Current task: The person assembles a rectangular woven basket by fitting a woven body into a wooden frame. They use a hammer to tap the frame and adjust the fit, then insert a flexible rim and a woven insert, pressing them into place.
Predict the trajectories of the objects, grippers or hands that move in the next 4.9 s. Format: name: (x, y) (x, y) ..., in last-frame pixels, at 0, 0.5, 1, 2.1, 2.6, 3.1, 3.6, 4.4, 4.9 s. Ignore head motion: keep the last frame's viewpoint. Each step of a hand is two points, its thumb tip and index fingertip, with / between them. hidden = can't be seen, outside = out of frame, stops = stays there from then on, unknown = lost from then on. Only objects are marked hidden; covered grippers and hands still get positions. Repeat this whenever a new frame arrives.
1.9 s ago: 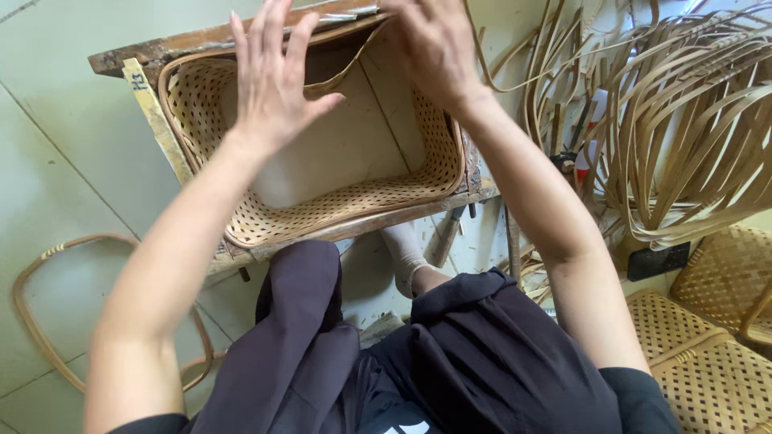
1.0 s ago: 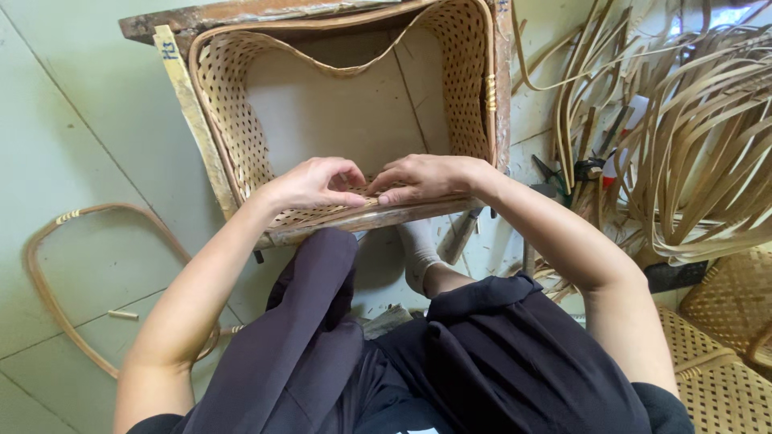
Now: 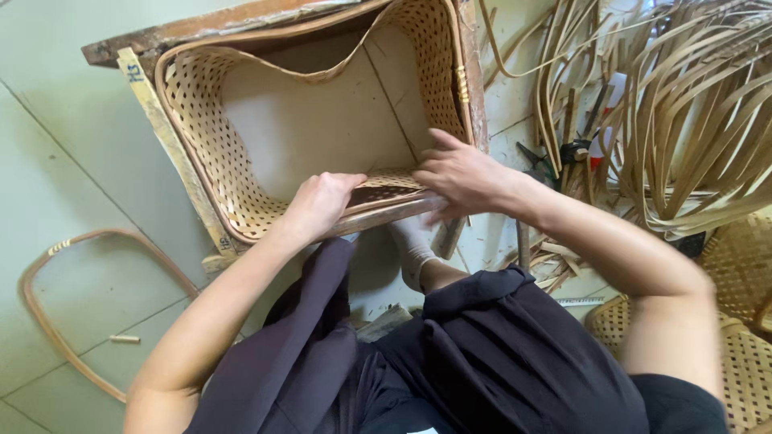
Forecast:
woven basket body: (316, 127) (326, 112) (338, 118) (347, 124) (351, 126) (337, 125) (334, 115) (335, 129) (333, 119)
left hand: (347, 189)/(363, 177) (349, 178)/(361, 168) (359, 169)/(374, 160) (355, 56)/outside (348, 51)/outside (341, 47)/outside (353, 50)/outside (336, 1)/(334, 2) (326, 5)/(329, 7)
right hand: (425, 219)/(421, 181) (445, 188)/(451, 179) (453, 194)/(445, 174) (343, 80)/(338, 74) (338, 83)/(332, 76) (315, 71)/(308, 54) (339, 99)/(330, 94) (406, 12)/outside (409, 17)/outside

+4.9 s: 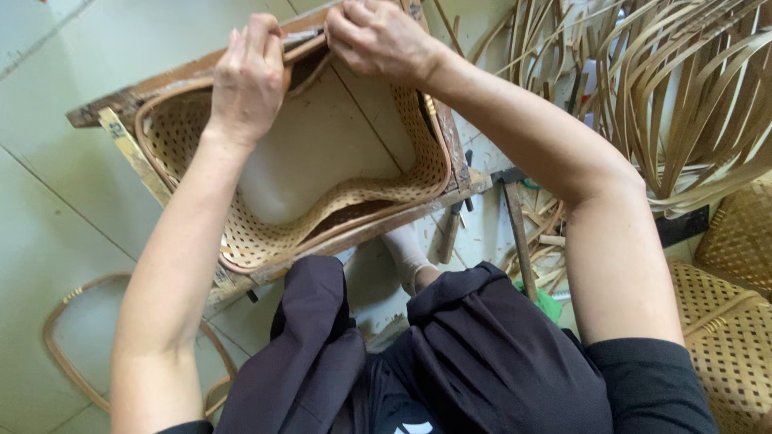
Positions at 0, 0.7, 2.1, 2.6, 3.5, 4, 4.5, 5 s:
woven basket body: (296, 151) (287, 149) (315, 142) (308, 138) (316, 149) (307, 141) (305, 146) (302, 147)
long bent bamboo rim strip: (449, 27) (449, 27) (449, 27) (449, 27) (449, 27) (449, 27) (502, 47) (441, 193)
left hand: (268, 47)/(270, 48) (348, 212)/(350, 196) (321, 62)/(292, 17) (312, 55)/(291, 12) (339, 95)/(309, 37) (364, 252)/(367, 220) (364, 229)/(356, 200) (386, 165)/(389, 122)
right hand: (350, 43)/(342, 28) (437, 219)/(434, 182) (294, 97)/(294, 89) (288, 81)/(275, 52) (328, 226)/(322, 221) (343, 216)/(332, 210) (493, 50)/(493, 56) (635, 137)/(593, 142)

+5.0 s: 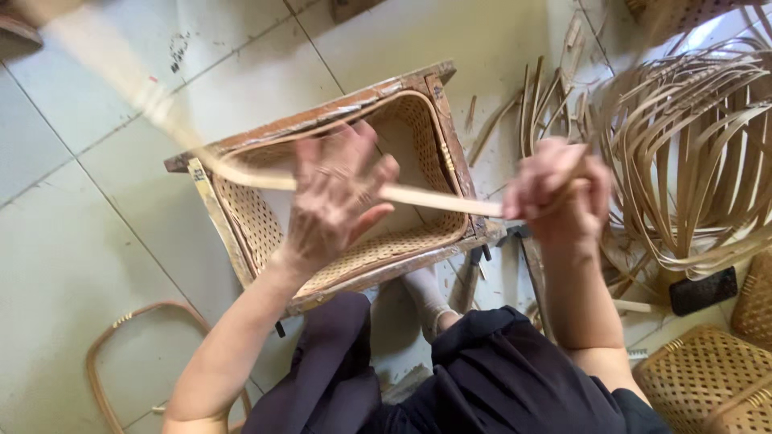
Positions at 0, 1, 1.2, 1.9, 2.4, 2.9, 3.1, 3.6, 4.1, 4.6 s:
long bent bamboo rim strip: (404, 195) (296, 146) (296, 144) (322, 129) (322, 133) (329, 138) (327, 132) (323, 125) (309, 142) (301, 144)
left hand: (388, 204)/(390, 168) (378, 245)/(387, 238) (379, 247)/(386, 239) (368, 231)/(373, 221) (297, 165)/(295, 145) (301, 156)/(308, 149) (307, 152)/(309, 153) (301, 144)/(305, 136) (292, 251)/(289, 251) (316, 259)/(345, 249)
right hand: (580, 181)/(549, 185) (371, 113)/(378, 107) (367, 111)/(376, 104) (400, 109)/(402, 104) (419, 149)/(414, 136) (412, 168)/(405, 143) (412, 169)/(404, 149) (371, 232)/(370, 234) (353, 229)/(353, 224) (373, 238)/(357, 244)

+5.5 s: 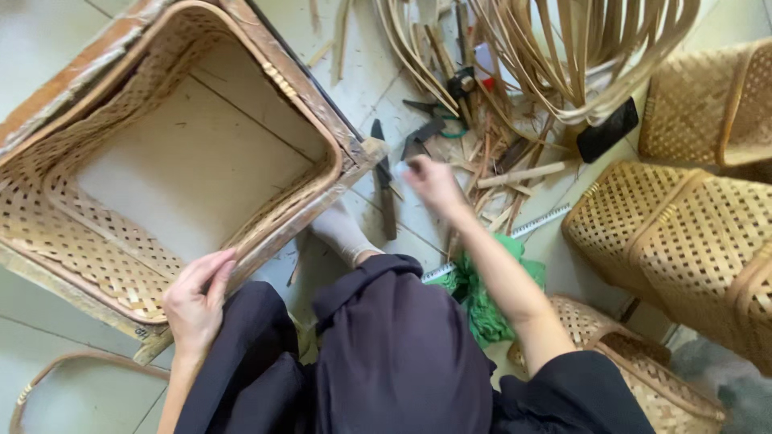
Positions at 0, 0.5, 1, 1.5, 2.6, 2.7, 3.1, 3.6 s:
woven basket body: (169, 163) (169, 177) (172, 176) (173, 177) (189, 176) (190, 175) (177, 173) (202, 162)
knife with wooden handle: (384, 181) (430, 180) (383, 174) (390, 174) (326, 217) (325, 218) (331, 202) (126, 38)
left hand: (230, 262)/(228, 250) (266, 236)/(266, 223) (271, 232)/(277, 214) (274, 230)/(276, 213) (213, 314)/(194, 291) (213, 314)/(196, 291) (195, 301)/(165, 275) (81, 117)/(44, 95)
right hand: (407, 171)/(412, 165) (423, 167)/(427, 157) (324, 209)/(302, 185) (334, 210)/(309, 188) (270, 256)/(243, 244) (272, 258)/(244, 243) (274, 225)/(244, 213) (103, 67)/(108, 48)

